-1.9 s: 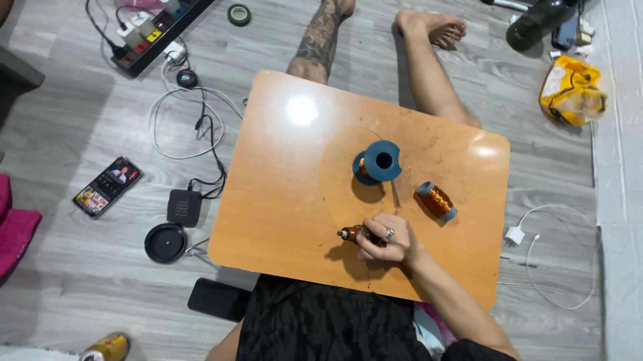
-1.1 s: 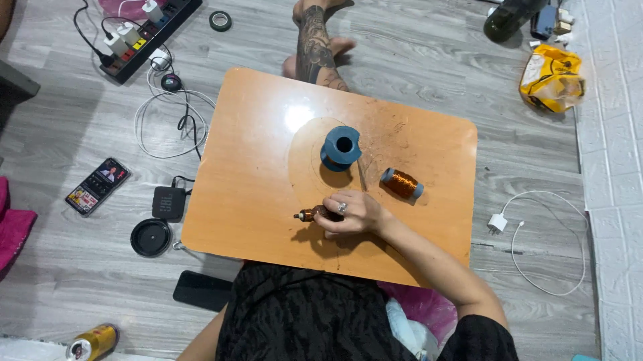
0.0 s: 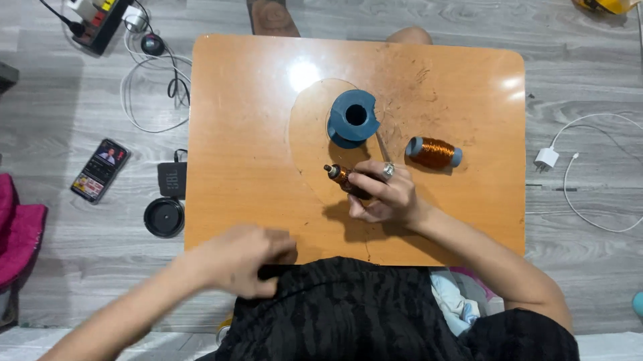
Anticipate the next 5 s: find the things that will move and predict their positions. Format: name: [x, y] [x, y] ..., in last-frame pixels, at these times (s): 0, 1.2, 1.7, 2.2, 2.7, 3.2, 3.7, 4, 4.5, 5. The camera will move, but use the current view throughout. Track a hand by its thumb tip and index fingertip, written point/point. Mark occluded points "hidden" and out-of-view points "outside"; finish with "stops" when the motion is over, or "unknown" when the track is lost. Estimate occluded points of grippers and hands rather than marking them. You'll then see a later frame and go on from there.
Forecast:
copper-wound motor armature: [355, 186] [336, 173] [340, 180] stops
left hand: [274, 280]/[289, 250] [330, 165]/[339, 146] [332, 174]/[339, 145] [329, 179]/[332, 159] [319, 178]/[324, 168] [321, 177]/[323, 166] [325, 176]/[324, 165] [324, 177]/[326, 164] [325, 175]/[326, 164] [321, 176]/[323, 176]
right hand: [348, 193]/[347, 178] [332, 182]/[334, 169] [339, 192]/[337, 178] [342, 198]/[333, 183] [341, 194]/[331, 187] [338, 190]/[330, 185] [338, 199]/[333, 185] [345, 194]/[335, 183] [340, 185]/[330, 183] [344, 186]/[333, 189]

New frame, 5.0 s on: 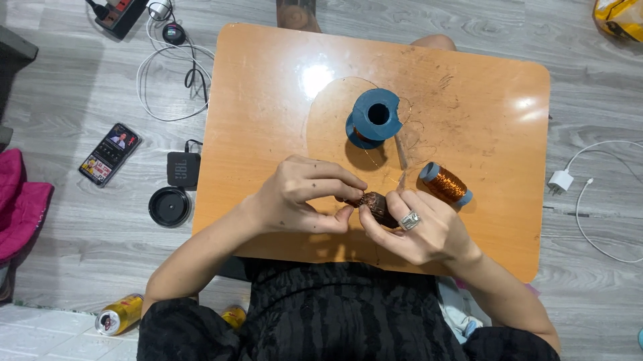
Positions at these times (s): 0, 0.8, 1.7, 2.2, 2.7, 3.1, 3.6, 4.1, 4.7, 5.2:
copper-wound motor armature: [372, 205] [371, 207] [370, 203] [363, 207] [371, 199] [373, 199] [373, 198] [369, 199] [373, 198] [382, 195]
left hand: [350, 201]/[353, 202] [348, 203]/[355, 205] [349, 200]/[360, 200] [339, 208]/[349, 203] [347, 196]/[357, 192] [350, 197]/[358, 192] [350, 196]/[358, 191] [347, 195]/[356, 190] [351, 196]/[359, 186] [364, 201]/[371, 172]
right hand: [373, 210]/[360, 211] [375, 211]/[361, 211] [373, 206]/[360, 208] [369, 210]/[351, 214] [376, 200]/[359, 205] [378, 198]/[362, 205] [378, 197]/[359, 204] [367, 207]/[359, 203] [365, 221]/[362, 203] [374, 206]/[370, 201]

